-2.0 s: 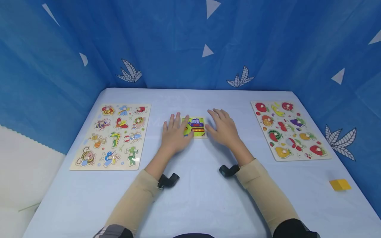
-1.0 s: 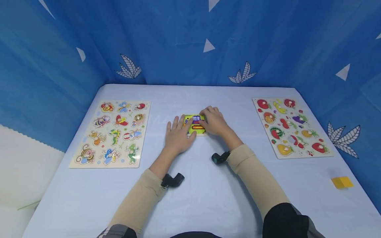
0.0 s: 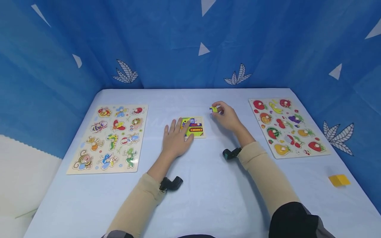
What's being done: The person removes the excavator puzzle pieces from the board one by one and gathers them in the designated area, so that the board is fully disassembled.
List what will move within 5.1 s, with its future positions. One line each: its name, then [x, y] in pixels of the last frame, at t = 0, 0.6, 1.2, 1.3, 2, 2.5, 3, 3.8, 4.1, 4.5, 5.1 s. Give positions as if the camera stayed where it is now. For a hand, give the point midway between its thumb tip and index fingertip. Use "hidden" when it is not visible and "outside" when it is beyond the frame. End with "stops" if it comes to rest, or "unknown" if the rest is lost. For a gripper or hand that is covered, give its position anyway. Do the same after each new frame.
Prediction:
green corner puzzle piece with purple edge: [214, 110] [235, 105] [235, 106] stops
puzzle piece with blue cab window: [192, 121] [192, 121] [192, 121] [192, 121] [192, 121] [192, 121] [192, 121] [192, 120] [191, 118] [197, 113] [219, 105]
right hand: [212, 109] [234, 104] [235, 106] [235, 106] [234, 108] [215, 109] [196, 119] [193, 121] [192, 118] [197, 112] [219, 104]

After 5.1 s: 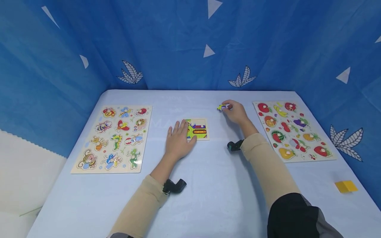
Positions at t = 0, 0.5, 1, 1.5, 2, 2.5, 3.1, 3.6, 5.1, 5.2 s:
green corner puzzle piece with excavator arm: [189, 121] [189, 121] [189, 121] [189, 121] [189, 121] [189, 121] [187, 123] [186, 122] [214, 108] [214, 108]
right hand: [223, 106] [227, 106] [227, 107] [226, 106] [208, 112] [190, 119] [188, 122] [187, 122] [215, 108] [215, 108]

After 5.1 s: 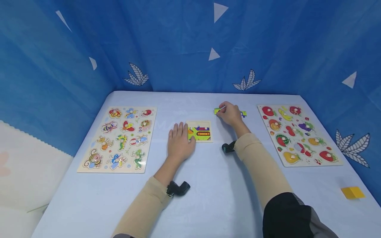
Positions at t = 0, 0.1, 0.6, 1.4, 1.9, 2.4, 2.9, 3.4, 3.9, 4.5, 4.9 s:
right hand: [219, 110] [219, 110] [219, 112] [215, 114] [211, 119] [208, 127] stops

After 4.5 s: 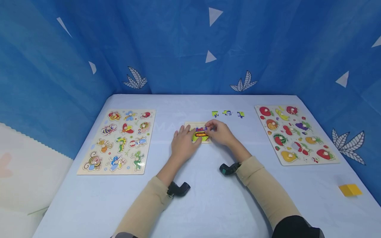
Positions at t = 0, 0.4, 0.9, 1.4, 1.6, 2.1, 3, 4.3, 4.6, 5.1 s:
purple and red puzzle piece: [204, 130] [204, 130] [203, 126] [219, 125] [228, 126] [244, 126] stops
right hand: [205, 129] [205, 130] [205, 126] [221, 125] [231, 124] [247, 125] [247, 125] [213, 121] [205, 123] [198, 127]

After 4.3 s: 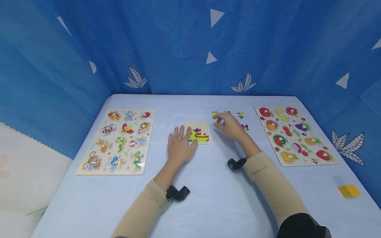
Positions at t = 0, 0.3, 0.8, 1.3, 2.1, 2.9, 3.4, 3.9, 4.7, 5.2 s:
purple, red and green puzzle piece: [198, 132] [198, 132] [198, 132] [197, 131] [199, 130] [203, 126] [226, 124] [231, 125] stops
right hand: [213, 121] [205, 123] [198, 127] [196, 132] [196, 130] [201, 126] [225, 123] [231, 123] [231, 125] [226, 123]

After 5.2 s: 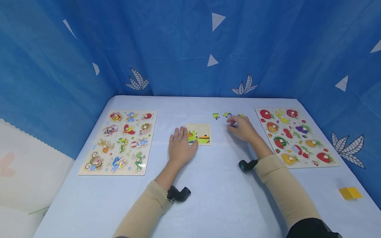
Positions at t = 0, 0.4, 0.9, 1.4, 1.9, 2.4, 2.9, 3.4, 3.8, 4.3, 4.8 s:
green and orange puzzle piece: [191, 134] [191, 134] [191, 134] [191, 134] [191, 134] [191, 133] [208, 127] [218, 127] stops
right hand: [227, 124] [215, 124] [199, 128] [194, 131] [193, 134] [193, 132] [209, 127] [220, 126] [221, 126] [220, 127] [217, 125]

